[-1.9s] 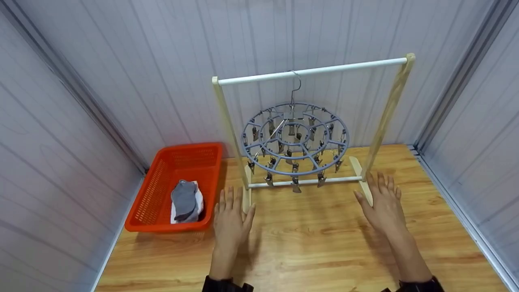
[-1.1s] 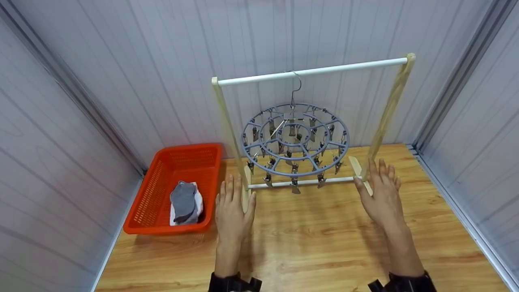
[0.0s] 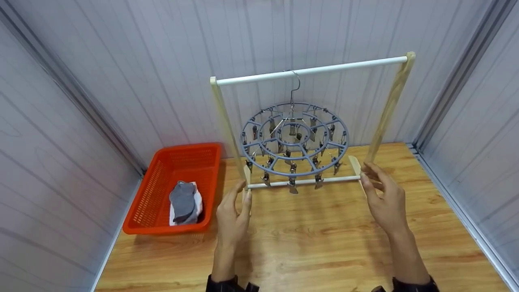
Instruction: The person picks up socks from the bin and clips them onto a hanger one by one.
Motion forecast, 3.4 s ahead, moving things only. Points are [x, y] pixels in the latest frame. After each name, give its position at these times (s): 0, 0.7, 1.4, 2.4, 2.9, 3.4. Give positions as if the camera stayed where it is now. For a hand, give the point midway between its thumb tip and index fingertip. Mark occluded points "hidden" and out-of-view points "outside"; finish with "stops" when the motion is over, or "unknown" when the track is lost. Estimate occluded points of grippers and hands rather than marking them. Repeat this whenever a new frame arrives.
right hand: [361, 168] [327, 185] [298, 186] [281, 180] stops

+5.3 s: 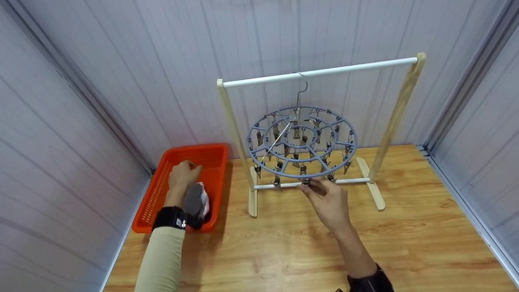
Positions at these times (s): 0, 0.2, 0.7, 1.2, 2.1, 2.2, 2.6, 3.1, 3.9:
left hand: [195, 166] [190, 170] [186, 178] [185, 186] stops

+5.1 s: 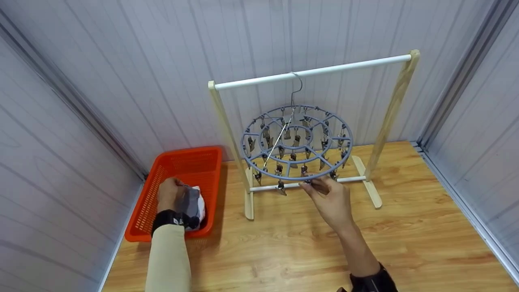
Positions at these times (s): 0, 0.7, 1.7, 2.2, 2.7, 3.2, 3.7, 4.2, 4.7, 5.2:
gray sock: [187, 201] [186, 204] [185, 203] [183, 197] [187, 185] [207, 190] [235, 203] [262, 216] [277, 218] [283, 222]
left hand: [182, 188] [182, 192] [178, 185] [175, 176] [175, 168] [194, 174] [219, 190] [248, 201] [265, 204] [276, 203]

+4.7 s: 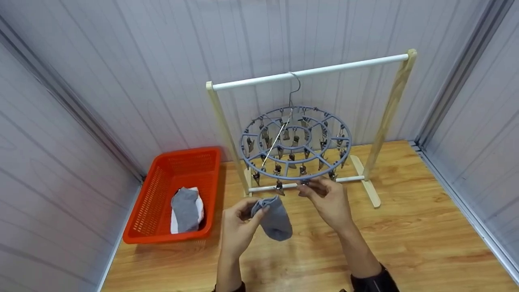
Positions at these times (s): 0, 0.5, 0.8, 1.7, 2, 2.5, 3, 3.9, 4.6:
gray sock: [276, 219] [282, 222] [283, 223] [292, 225] [292, 226] [293, 225] [292, 225] [289, 224] [280, 223]
left hand: [264, 204] [274, 204] [277, 203] [285, 206] [284, 205] [284, 204] [284, 203] [281, 202] [273, 201]
right hand: [297, 183] [296, 184] [297, 184] [299, 185] [298, 187] [296, 190] [294, 192] [290, 191] [299, 193]

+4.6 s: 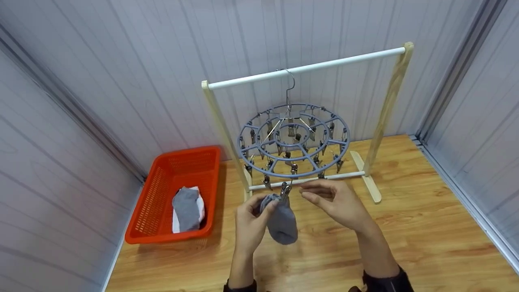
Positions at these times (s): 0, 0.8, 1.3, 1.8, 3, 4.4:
gray sock: [281, 220] [277, 220] [276, 221] [274, 220] [286, 204] [286, 204]
left hand: [274, 198] [268, 197] [268, 198] [267, 197] [261, 196] [237, 185]
right hand: [299, 189] [322, 176] [311, 181] [308, 182] [305, 184] [304, 185]

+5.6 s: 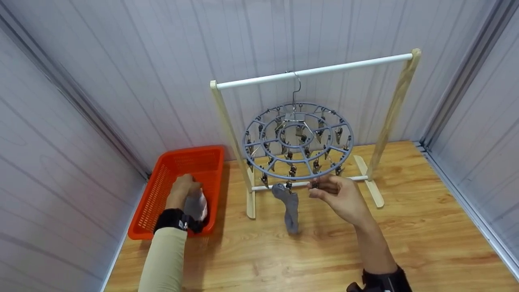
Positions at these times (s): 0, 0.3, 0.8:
left hand: [196, 185] [188, 188] [177, 199]

